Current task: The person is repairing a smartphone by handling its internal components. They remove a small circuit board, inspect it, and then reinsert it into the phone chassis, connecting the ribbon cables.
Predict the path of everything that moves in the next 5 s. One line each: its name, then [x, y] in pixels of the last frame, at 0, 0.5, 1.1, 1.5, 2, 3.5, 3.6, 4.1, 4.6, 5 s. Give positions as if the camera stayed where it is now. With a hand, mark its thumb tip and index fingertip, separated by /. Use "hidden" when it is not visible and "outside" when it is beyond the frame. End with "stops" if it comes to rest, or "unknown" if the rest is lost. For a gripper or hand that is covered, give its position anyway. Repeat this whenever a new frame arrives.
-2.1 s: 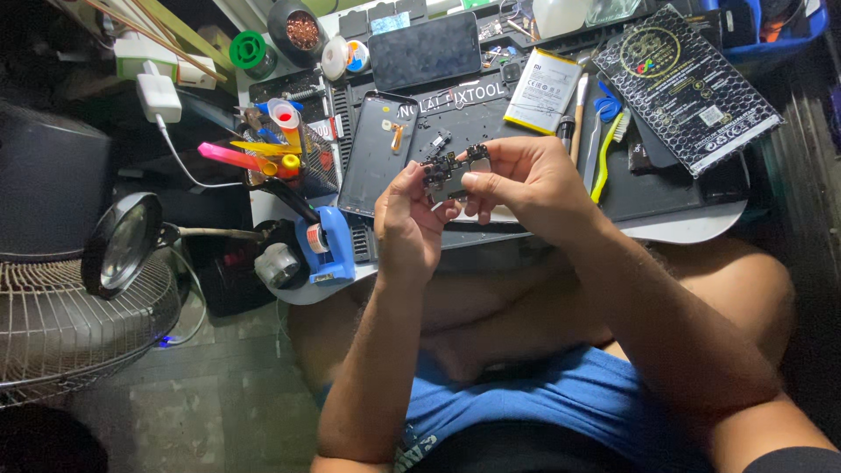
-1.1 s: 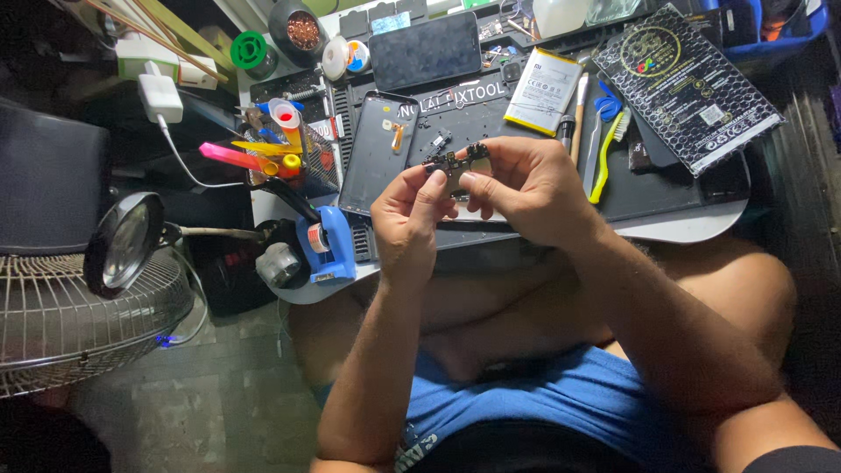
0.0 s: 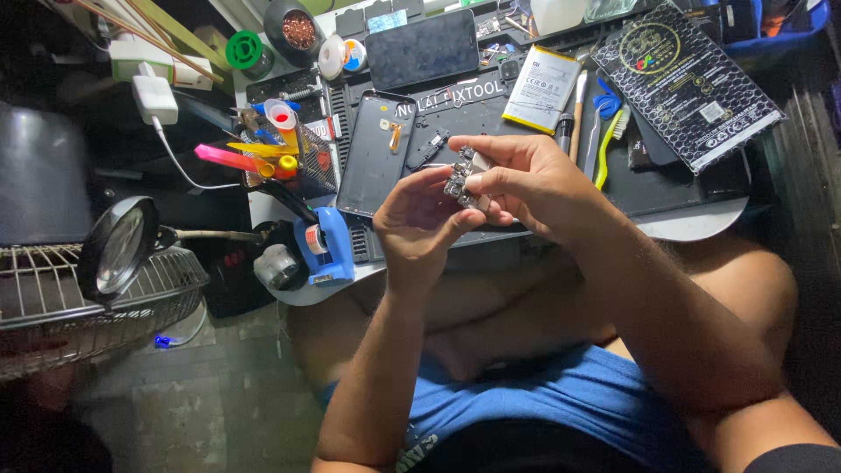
small circuit board: [468, 180] [470, 172] [457, 152] [467, 160] [415, 179] [438, 191] [437, 188] [425, 158] [467, 153] [470, 159]
open smartphone chassis: [497, 215] [497, 215] [497, 215] [497, 215] [476, 208] [485, 204] [484, 200] [466, 183] [485, 213] [487, 221]
left hand: [485, 218]/[450, 167] [481, 216]/[448, 170] [458, 184]/[422, 130] [478, 185]/[458, 130] [413, 176]/[399, 170] [422, 187]/[417, 172] [425, 185]/[416, 168] [449, 178]/[398, 128] [467, 183]/[442, 132] [470, 186]/[447, 132]
right hand: [473, 181]/[452, 146] [472, 180]/[456, 142] [487, 158]/[472, 124] [483, 167]/[472, 115] [493, 204]/[475, 163] [494, 229]/[493, 162] [492, 230]/[493, 160] [458, 218]/[491, 150] [512, 127]/[501, 111] [490, 161]/[491, 130]

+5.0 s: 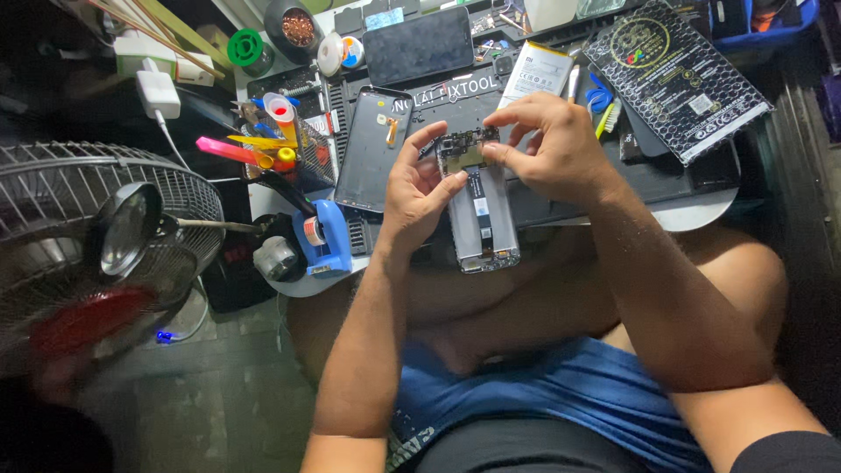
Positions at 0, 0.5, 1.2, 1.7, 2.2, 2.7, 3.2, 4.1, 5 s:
small circuit board: [465, 148] [470, 152] [472, 158] [469, 158] [467, 158] [464, 158] [461, 151] [430, 151] [444, 176]
open smartphone chassis: [477, 201] [479, 202] [483, 206] [478, 209] [472, 209] [473, 210] [477, 202] [455, 195] [493, 188]
left hand: [465, 175]/[443, 123] [472, 180]/[448, 119] [487, 198]/[454, 126] [473, 176]/[453, 126] [460, 169]/[444, 122] [460, 170]/[442, 122] [461, 164]/[464, 164] [437, 158]/[433, 155] [450, 179]/[465, 152]
right hand: [484, 150]/[485, 120] [500, 135]/[494, 125] [486, 148]/[496, 128] [479, 147]/[494, 133] [527, 95]/[512, 103] [485, 153]/[478, 124] [477, 152]/[470, 118] [502, 88]/[505, 79] [524, 94]/[522, 80]

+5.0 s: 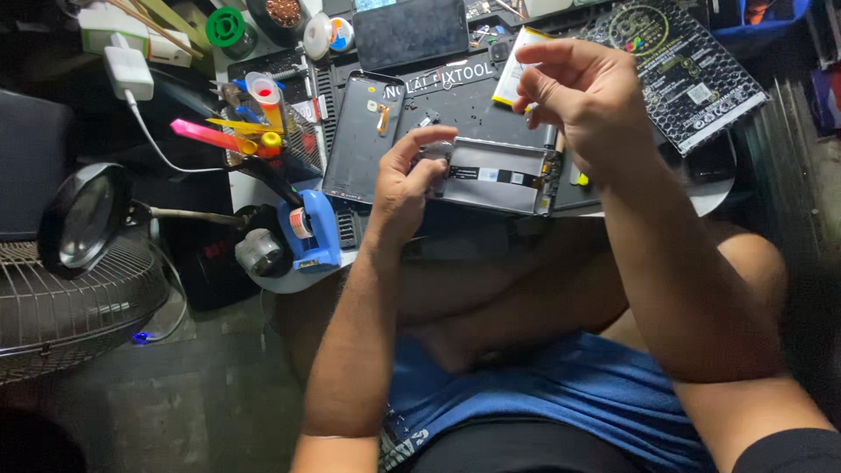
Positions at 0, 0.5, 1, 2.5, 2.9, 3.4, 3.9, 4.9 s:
small circuit board: [435, 163] [442, 166] [443, 174] [442, 183] [442, 182] [443, 183] [443, 187] [443, 190]
open smartphone chassis: [486, 175] [493, 189] [489, 183] [488, 194] stops
left hand: [441, 166]/[457, 138] [450, 162]/[464, 147] [448, 168]/[458, 143] [450, 163]/[458, 156] stops
right hand: [520, 74]/[518, 59] [529, 79]/[521, 61] [486, 162]/[479, 142] [476, 162]/[475, 145] [474, 165]/[476, 146] [484, 162]/[474, 140] [484, 163]/[474, 139] [483, 162]/[480, 144]

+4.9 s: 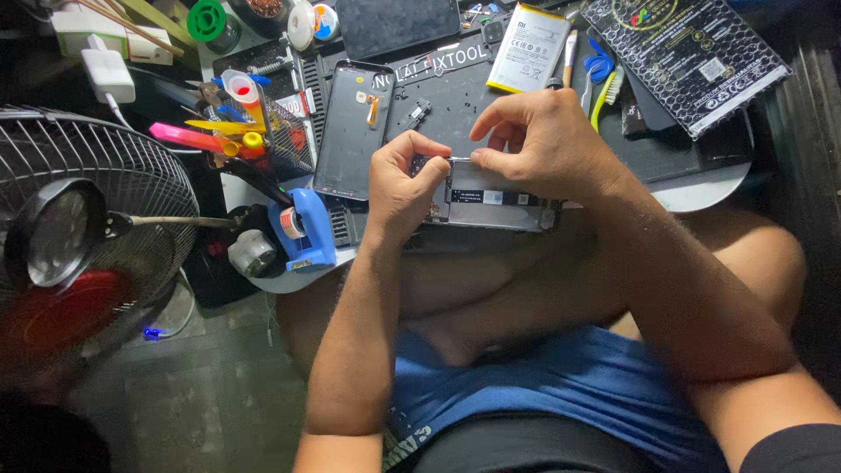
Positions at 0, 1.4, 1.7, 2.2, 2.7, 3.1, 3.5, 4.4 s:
small circuit board: [436, 187] [436, 198] [435, 198] [415, 109] [425, 118] stops
open smartphone chassis: [485, 196] [489, 209] [488, 210] [434, 160] [438, 172] stops
left hand: [445, 159]/[449, 151] [460, 166]/[453, 154] [449, 167]/[440, 145] [438, 150]/[376, 87] [449, 165]/[383, 80] [450, 170]/[383, 81] [453, 172]/[385, 83] [464, 173]/[391, 80]
right hand: [476, 156]/[473, 137] [479, 173]/[472, 171] [479, 175]/[473, 178] [458, 136]/[449, 137] [464, 146]/[461, 136] [468, 146]/[463, 137] [470, 153]/[462, 138] [468, 138]/[466, 141]

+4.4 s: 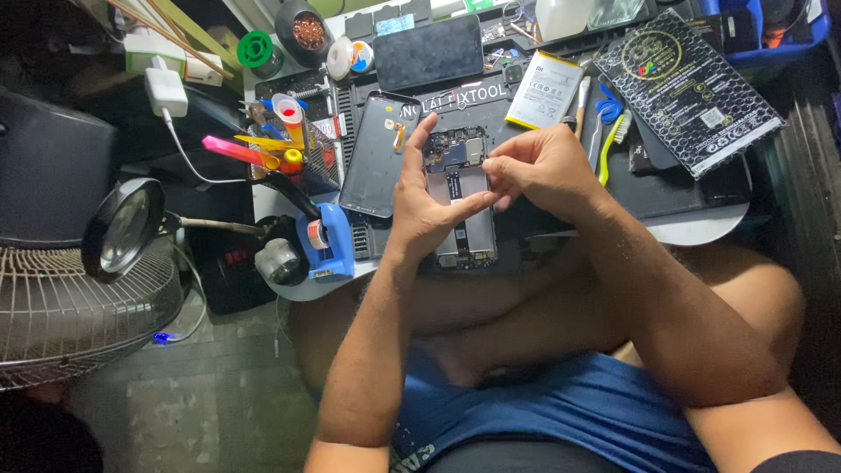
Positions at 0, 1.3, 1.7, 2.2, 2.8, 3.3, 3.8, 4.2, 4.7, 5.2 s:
small circuit board: [455, 148] [453, 147] [447, 145] [451, 147] [459, 160] [450, 157] [430, 151] [424, 148] [420, 146] [412, 148]
open smartphone chassis: [460, 197] [460, 196] [459, 193] [460, 195] [464, 209] [461, 205] [451, 196] [449, 192] [448, 188] [444, 187]
left hand: [483, 197]/[421, 111] [476, 189]/[419, 115] [472, 188]/[420, 117] [473, 191]/[425, 114] [471, 172]/[451, 137] [461, 166]/[437, 134] [442, 158]/[410, 134] [438, 156]/[404, 133] [431, 153]/[398, 135] [425, 154]/[391, 142]
right hand: [487, 166]/[485, 169] [487, 192]/[482, 174] [488, 192]/[480, 180] [490, 190]/[482, 176] [489, 180]/[485, 162] [489, 185]/[481, 160] [496, 207]/[474, 184] [500, 213]/[478, 192] [510, 221]/[486, 198] [508, 219]/[485, 199]

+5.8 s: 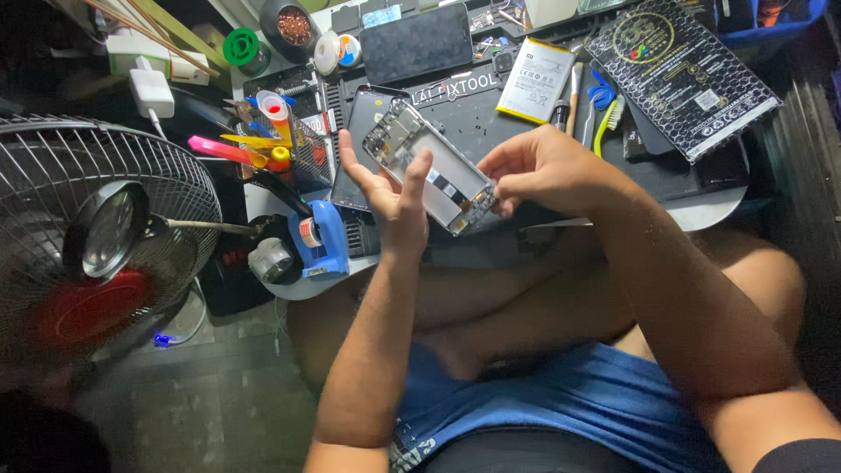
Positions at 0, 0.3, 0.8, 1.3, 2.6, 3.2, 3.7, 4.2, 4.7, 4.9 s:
small circuit board: [393, 133] [396, 92] [394, 89] stops
open smartphone chassis: [428, 168] [422, 135] stops
left hand: [426, 153]/[344, 132] [458, 184]/[383, 114] [469, 189]/[379, 114] [474, 196]/[382, 118] [468, 187]/[377, 120] stops
right hand: [494, 195]/[470, 181] [481, 183]/[466, 164] [477, 187]/[469, 167] [478, 190]/[467, 171] [470, 191]/[462, 171] stops

